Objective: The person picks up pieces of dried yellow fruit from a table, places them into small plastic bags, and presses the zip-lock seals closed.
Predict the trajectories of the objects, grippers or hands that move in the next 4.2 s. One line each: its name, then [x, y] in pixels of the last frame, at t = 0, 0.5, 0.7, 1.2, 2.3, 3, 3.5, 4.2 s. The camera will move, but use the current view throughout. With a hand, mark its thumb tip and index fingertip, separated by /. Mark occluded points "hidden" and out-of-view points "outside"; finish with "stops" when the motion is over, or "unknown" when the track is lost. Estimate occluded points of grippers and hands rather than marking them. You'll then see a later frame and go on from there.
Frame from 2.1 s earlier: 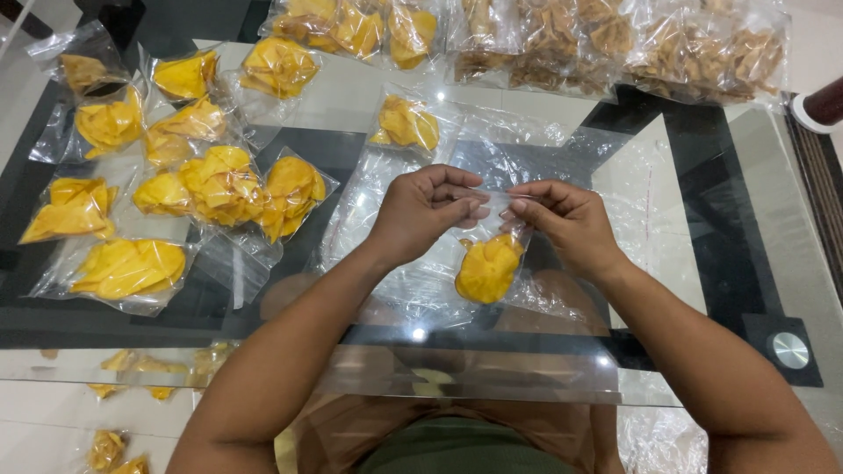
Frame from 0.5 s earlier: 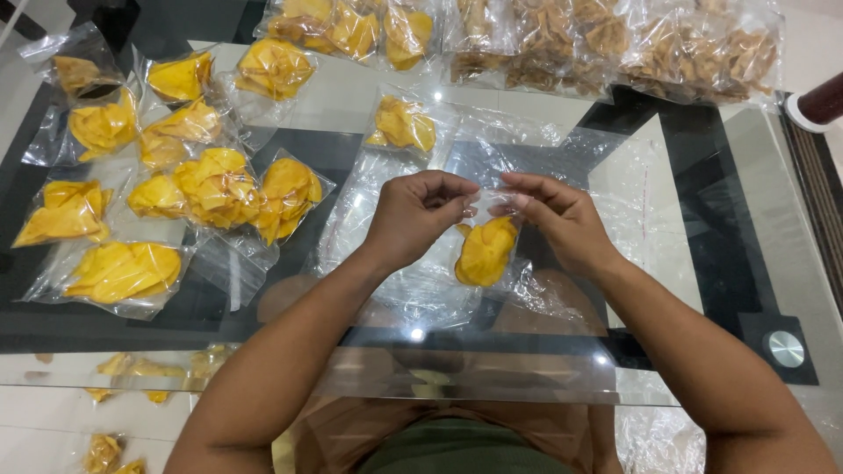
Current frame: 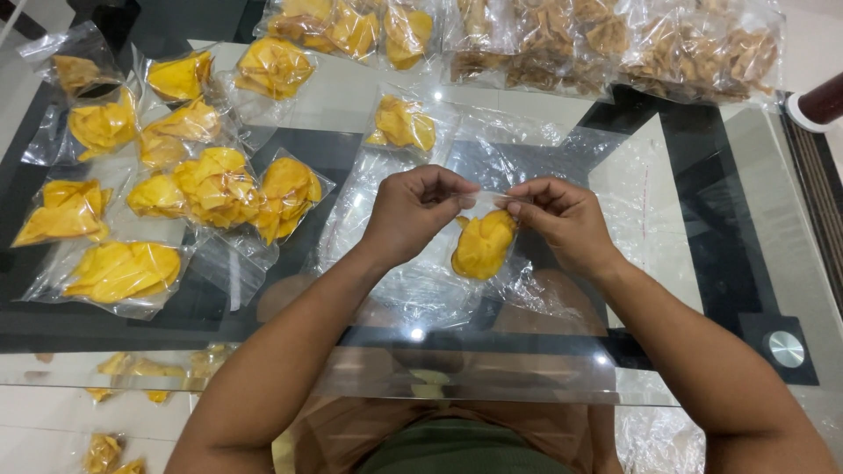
small bag of yellow dried fruit: [483, 242] [485, 225] [476, 222] [469, 175] [599, 109] [691, 199] [620, 227] [545, 229]
large clear plastic bag: [551, 171] [551, 171] [551, 171] [551, 171] [551, 171] [551, 171] [551, 171] [529, 221]
left hand: [466, 199]/[473, 188] [487, 216]/[480, 199] [480, 208]/[475, 190] [465, 179]/[457, 155] [476, 191]/[459, 131] [457, 179]/[433, 137] [541, 278]/[533, 228] [571, 311]/[562, 305]
right hand: [505, 208]/[505, 191] [517, 200]/[517, 191] [516, 200]/[509, 193] [531, 197]/[531, 161] [635, 123]/[632, 125] [721, 210]/[718, 220] [652, 239]/[651, 240] [603, 253]/[586, 240]

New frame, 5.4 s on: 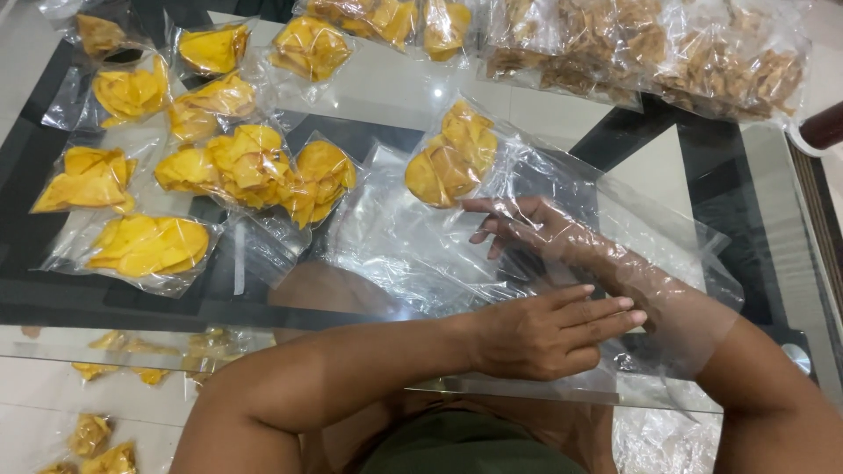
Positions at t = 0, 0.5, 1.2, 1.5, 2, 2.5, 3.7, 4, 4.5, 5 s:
small bag of yellow dried fruit: [441, 174] [477, 170] [477, 166] [469, 161] [451, 152] stops
small bag of yellow dried fruit: [211, 107] [211, 107] [211, 107] [211, 107] [211, 107] [211, 107] [459, 137] [521, 223] [509, 237] [511, 242]
large clear plastic bag: [560, 237] [558, 237] [568, 222] [566, 202] [601, 173] stops
left hand: [606, 353]/[589, 349] [467, 153]/[482, 142] [472, 175]/[469, 156] [481, 178]/[469, 146] [475, 168]/[456, 129] [424, 113]/[386, 83] [424, 94]/[411, 37] [507, 183]/[519, 130] [509, 200]/[506, 178] [504, 195]/[506, 187]
right hand: [488, 222]/[465, 205] [486, 218]/[471, 200] [528, 202]/[514, 170] [600, 174]/[586, 137] [687, 150]/[702, 126] [675, 152]/[693, 135] [693, 142]/[701, 119] [588, 182]/[581, 145] [516, 201]/[521, 190] [518, 203]/[521, 195]

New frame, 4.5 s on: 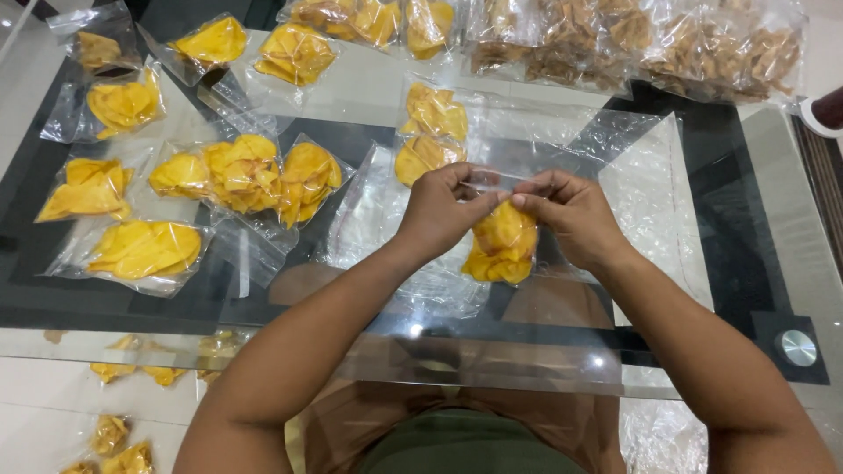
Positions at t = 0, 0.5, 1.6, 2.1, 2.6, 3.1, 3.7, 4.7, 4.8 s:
small bag of yellow dried fruit: [502, 237] [504, 241] [505, 260] [503, 263] [503, 265] [496, 268] [500, 270] [506, 257] [506, 257]
left hand: [500, 200]/[497, 178] [495, 195]/[498, 187] [491, 183]/[503, 168] [490, 186]/[503, 168] [483, 184]/[501, 171] [493, 188]/[483, 185] [495, 194]/[491, 176] [478, 189]/[495, 176] [477, 189]/[496, 176]
right hand: [510, 201]/[515, 189] [511, 203]/[515, 194] [534, 182]/[525, 165] [538, 186]/[531, 171] [545, 188]/[536, 172] [540, 191]/[528, 186] [527, 197]/[520, 182] [535, 193]/[529, 173] [538, 192]/[530, 173]

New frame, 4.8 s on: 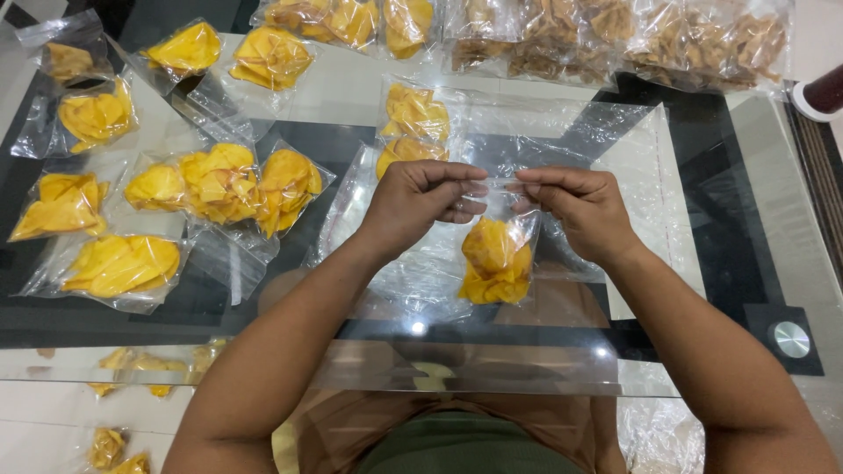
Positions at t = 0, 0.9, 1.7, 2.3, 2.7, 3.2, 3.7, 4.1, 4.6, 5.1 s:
small bag of yellow dried fruit: [497, 257] [501, 255] [499, 255] [495, 246] [494, 242] [493, 237] [492, 237] [494, 238] [472, 165] [468, 164]
left hand: [465, 189]/[484, 174] [471, 196]/[483, 181] [471, 196]/[478, 180] [468, 191]/[481, 173] [477, 185]/[482, 183] [475, 191]/[482, 175] [469, 196]/[488, 175] [486, 198]/[492, 184] [440, 150]/[434, 108] [528, 235]/[549, 200]
right hand: [528, 189]/[518, 170] [537, 191]/[513, 178] [517, 196]/[512, 176] [521, 195]/[514, 179] [522, 193]/[516, 177] [524, 191]/[515, 163] [512, 199]/[513, 176] [516, 204]/[517, 187] [545, 172]/[545, 153] [532, 185]/[516, 214]

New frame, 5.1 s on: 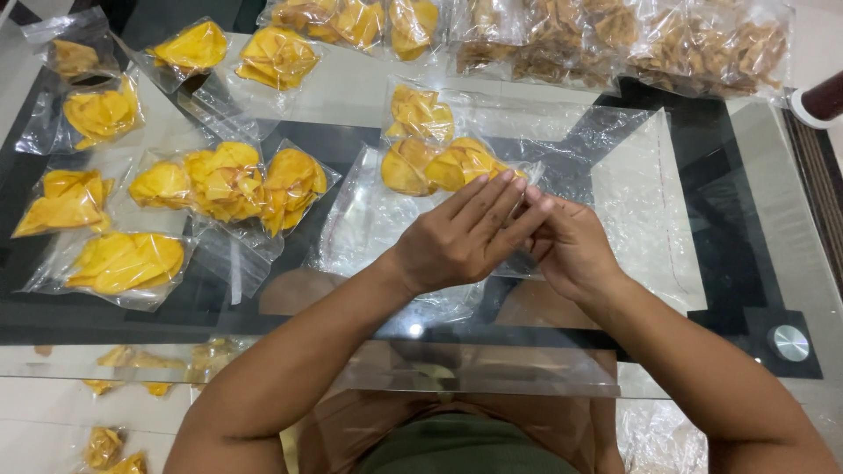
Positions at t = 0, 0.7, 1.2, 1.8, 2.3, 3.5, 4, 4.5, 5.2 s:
small bag of yellow dried fruit: [472, 166] [474, 174] [658, 65] [697, 147] [638, 186] [488, 240] [388, 262] [333, 276] [357, 265]
large clear plastic bag: [553, 178] [553, 178] [553, 178] [553, 178] [553, 178] [477, 225] [479, 254] [472, 255] [502, 240]
left hand: [530, 237]/[552, 202] [529, 230]/[562, 209] [456, 164]/[454, 127] [416, 159]/[409, 144] [485, 201]/[476, 172] [544, 295]/[537, 295] [552, 314]/[548, 312] [559, 323]/[545, 300] [438, 260]/[430, 203]
right hand: [534, 188]/[517, 216] [522, 192]/[515, 192] [683, 101]/[704, 91] [725, 162]/[748, 146] [675, 191]/[666, 171] [549, 270]/[543, 256] [481, 248]/[473, 259] [432, 268]/[431, 269] [440, 259]/[430, 251]

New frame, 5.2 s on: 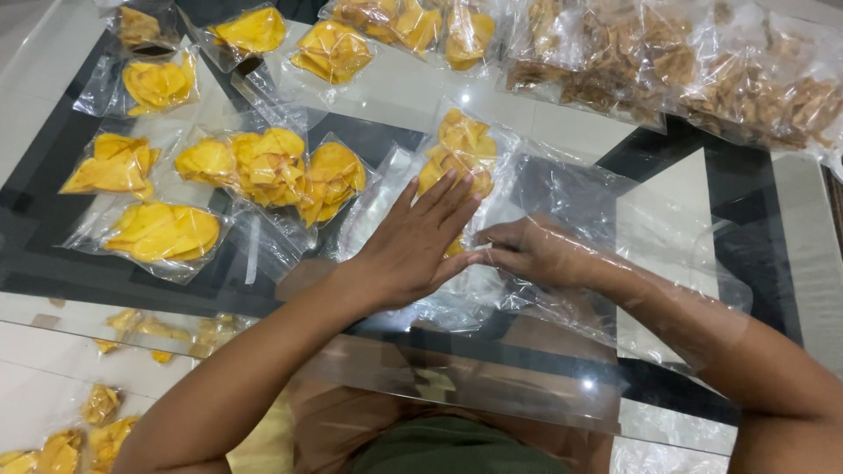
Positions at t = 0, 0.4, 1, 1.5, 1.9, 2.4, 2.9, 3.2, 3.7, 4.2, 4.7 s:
small bag of yellow dried fruit: [450, 242] [484, 215] stops
small bag of yellow dried fruit: [332, 180] [332, 180] [332, 180] [332, 180] [346, 153] [369, 108] [479, 157] [534, 206] [548, 273] [543, 285] [534, 289]
large clear plastic bag: [566, 244] [572, 222] [596, 194] stops
left hand: [480, 257]/[476, 201] [489, 229]/[479, 177] [523, 214]/[501, 146] [437, 169]/[420, 90] [367, 170]/[356, 147] [333, 56]/[334, 22] [450, 114]/[460, 110] [504, 162]/[509, 161] [563, 231]/[560, 194] [542, 241]/[544, 224] [538, 223]/[544, 210]
right hand: [476, 258]/[465, 249] [569, 212]/[578, 195] [702, 199]/[704, 170] [697, 190]/[715, 172] [692, 195]/[709, 174] [707, 189]/[723, 171] [613, 217]/[634, 167] [553, 247]/[554, 230] [561, 239]/[568, 223] [549, 248]/[551, 232] [548, 243]/[544, 228]

